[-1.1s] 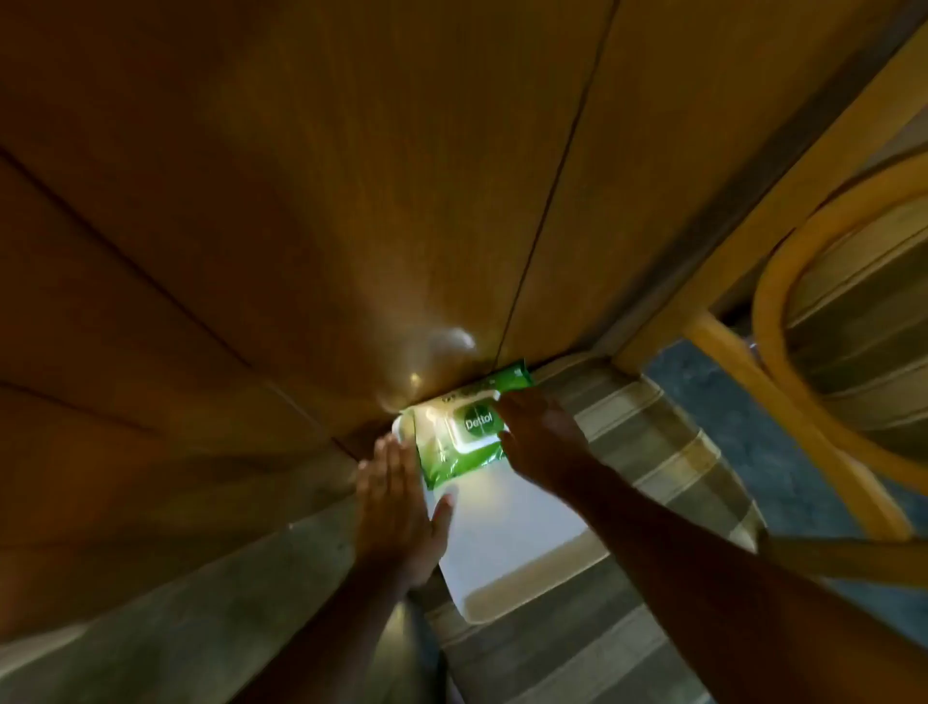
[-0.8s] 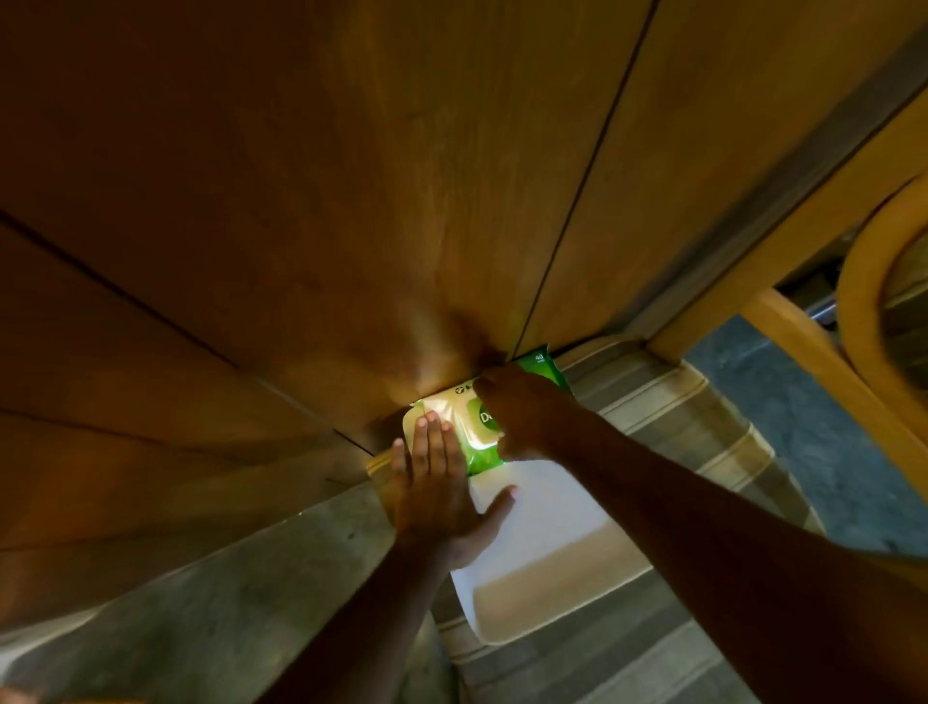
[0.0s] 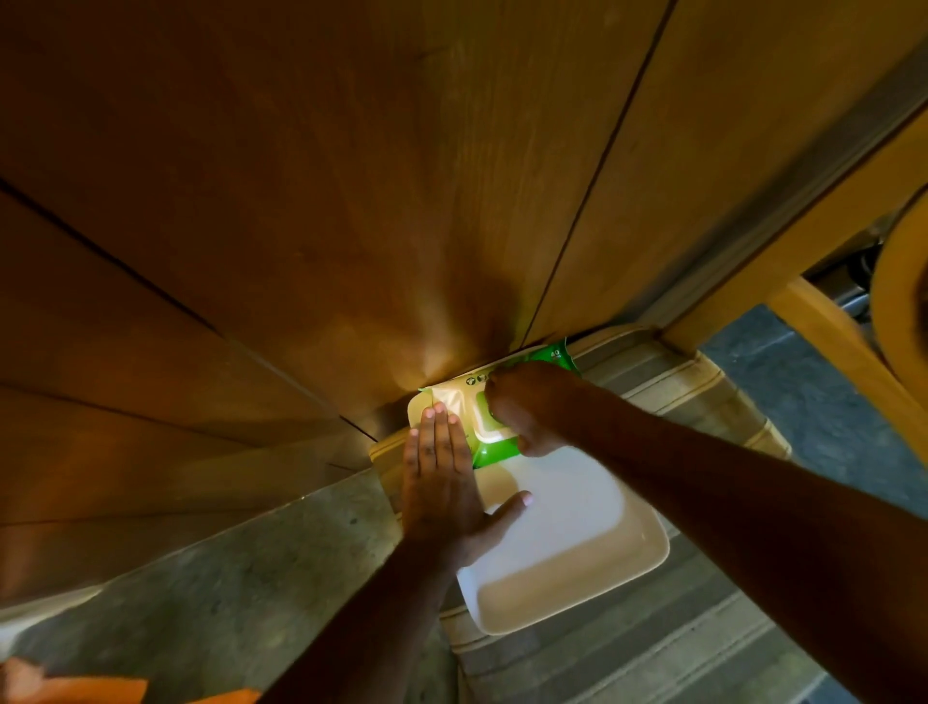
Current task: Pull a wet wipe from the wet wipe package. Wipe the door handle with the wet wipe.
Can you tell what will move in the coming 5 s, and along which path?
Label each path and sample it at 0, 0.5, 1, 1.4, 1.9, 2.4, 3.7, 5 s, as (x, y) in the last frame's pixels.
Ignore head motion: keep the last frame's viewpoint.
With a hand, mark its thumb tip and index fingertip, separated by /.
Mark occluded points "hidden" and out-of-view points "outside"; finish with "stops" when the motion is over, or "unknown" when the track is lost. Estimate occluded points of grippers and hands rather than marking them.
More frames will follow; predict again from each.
green Dettol wet wipe package: (490, 412) (498, 412) (498, 412) (505, 444) hidden hidden hidden hidden
left hand: (529, 493)/(451, 415) (529, 496)/(451, 418) (527, 494)/(449, 415) (471, 508)/(456, 420) unknown
right hand: (522, 442)/(512, 414) (511, 398)/(526, 405) (537, 396)/(535, 404) (639, 397)/(662, 387) unknown

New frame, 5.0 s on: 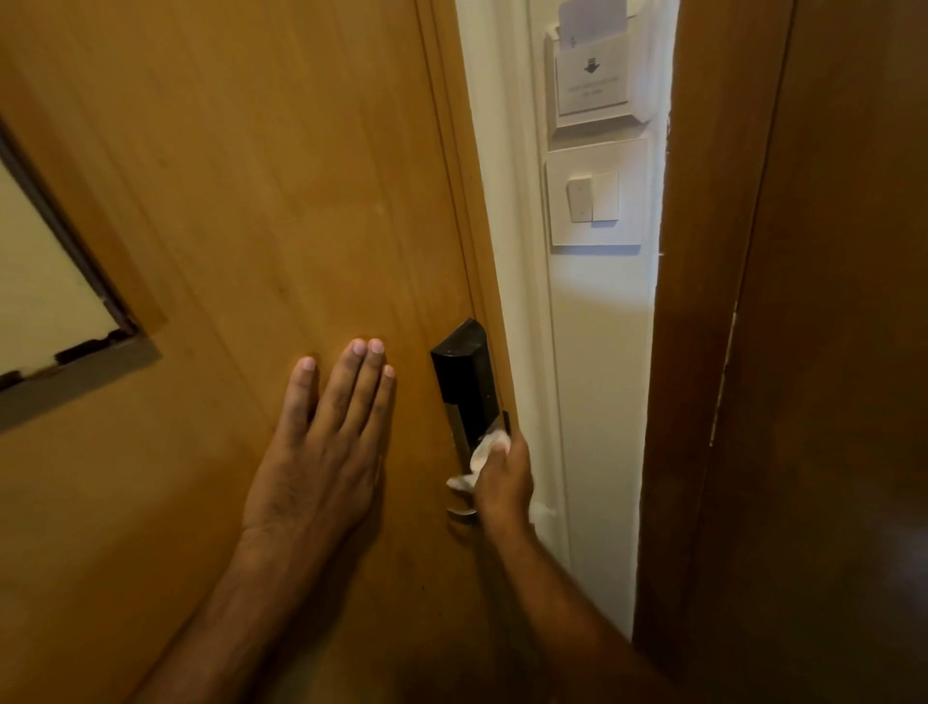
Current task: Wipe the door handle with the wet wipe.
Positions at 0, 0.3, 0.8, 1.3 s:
white wet wipe: (484, 457) (494, 447) (442, 535) (557, 595)
left hand: (385, 444)/(386, 361) (382, 444)/(381, 360) (386, 440)/(384, 362) (400, 428)/(390, 354)
right hand: (490, 449)/(510, 446) (485, 442)/(501, 439) (505, 460)/(479, 470) (556, 512)/(555, 521)

